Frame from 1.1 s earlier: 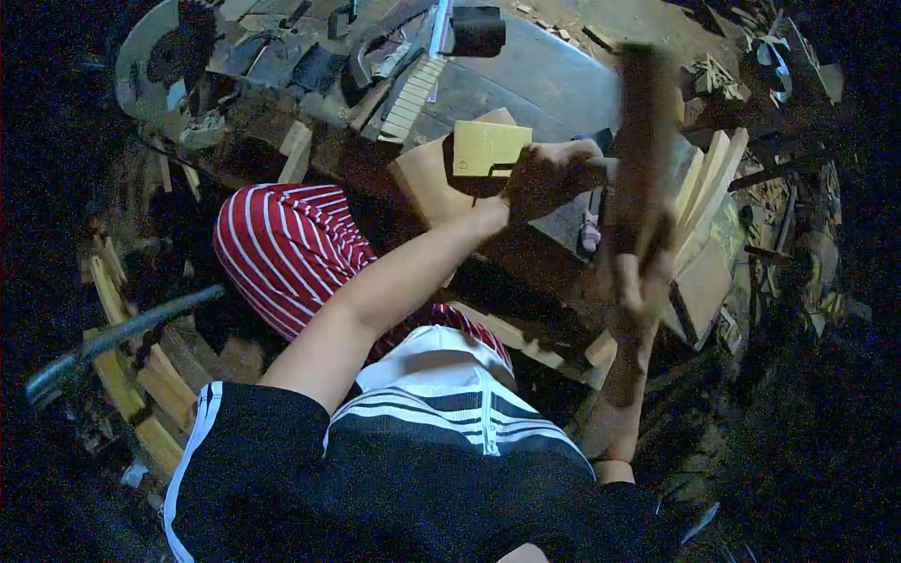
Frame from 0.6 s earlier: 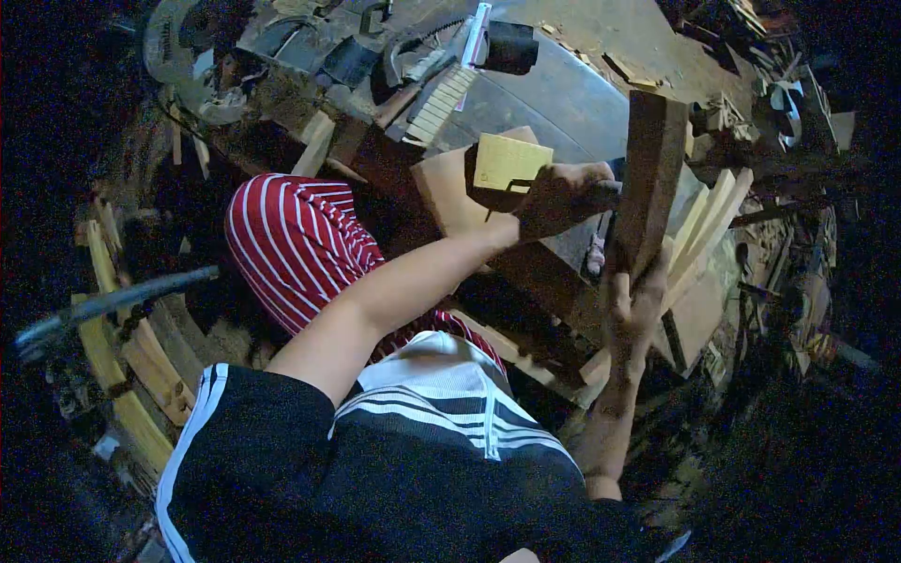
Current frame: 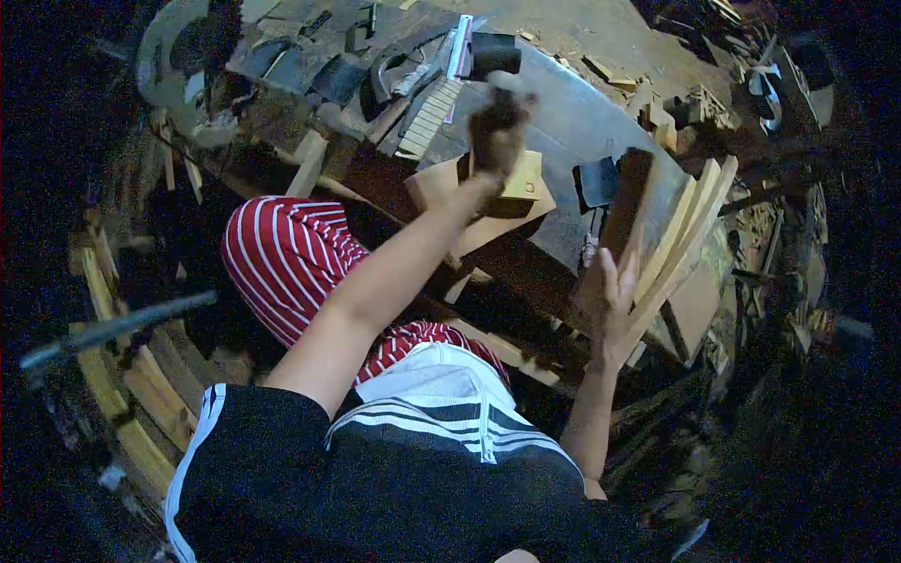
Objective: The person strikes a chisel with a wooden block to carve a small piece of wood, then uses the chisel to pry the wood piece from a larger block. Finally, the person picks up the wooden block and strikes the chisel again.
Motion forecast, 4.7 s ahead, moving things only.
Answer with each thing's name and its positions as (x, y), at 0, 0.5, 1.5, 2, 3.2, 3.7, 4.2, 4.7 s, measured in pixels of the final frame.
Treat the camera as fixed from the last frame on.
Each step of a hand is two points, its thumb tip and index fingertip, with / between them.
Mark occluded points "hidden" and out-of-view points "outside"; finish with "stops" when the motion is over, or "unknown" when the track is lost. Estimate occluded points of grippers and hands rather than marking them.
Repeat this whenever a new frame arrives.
metal chisel with a handle: (498, 115) (466, 171) (481, 163) (524, 105) (499, 112) (519, 100) (489, 98) (477, 100)
long wooden striking block: (617, 232) (570, 247) (564, 265) (573, 276) (563, 270) stops
left hand: (528, 117)/(523, 107) (488, 199)/(517, 153) (487, 177)/(527, 170) (558, 104)/(542, 101) (515, 87)/(511, 73) (545, 83)/(530, 76) (501, 48)/(490, 61) (479, 59)/(477, 76)
right hand: (604, 252)/(614, 239) (558, 266)/(565, 262) (550, 281)/(556, 281) (562, 290)/(566, 288) (550, 282)/(555, 287) stops

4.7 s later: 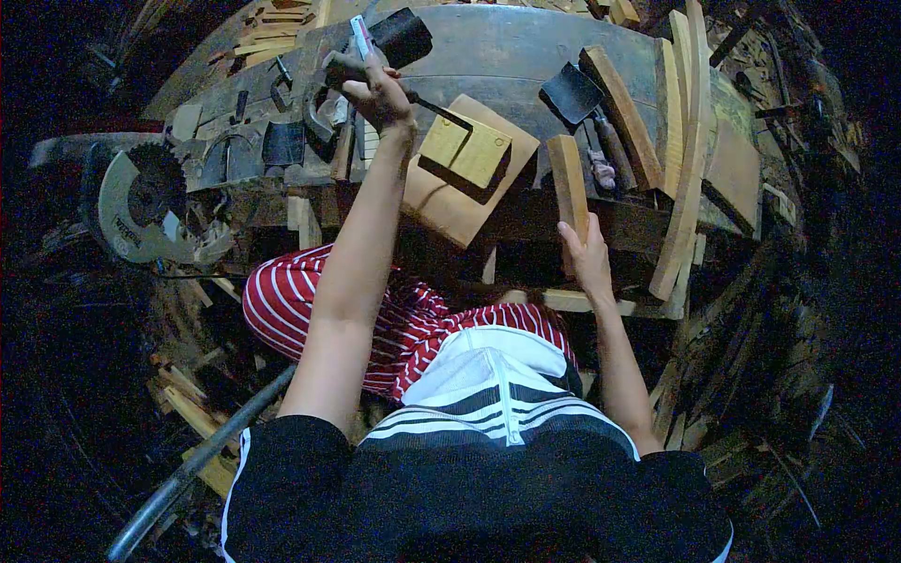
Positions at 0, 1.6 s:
metal chisel with a handle: (390, 90) (414, 90)
long wooden striking block: (570, 203) (526, 63)
left hand: (364, 53)/(375, 68) (424, 67)/(423, 66)
right hand: (565, 224)/(576, 221) (534, 126)/(548, 92)

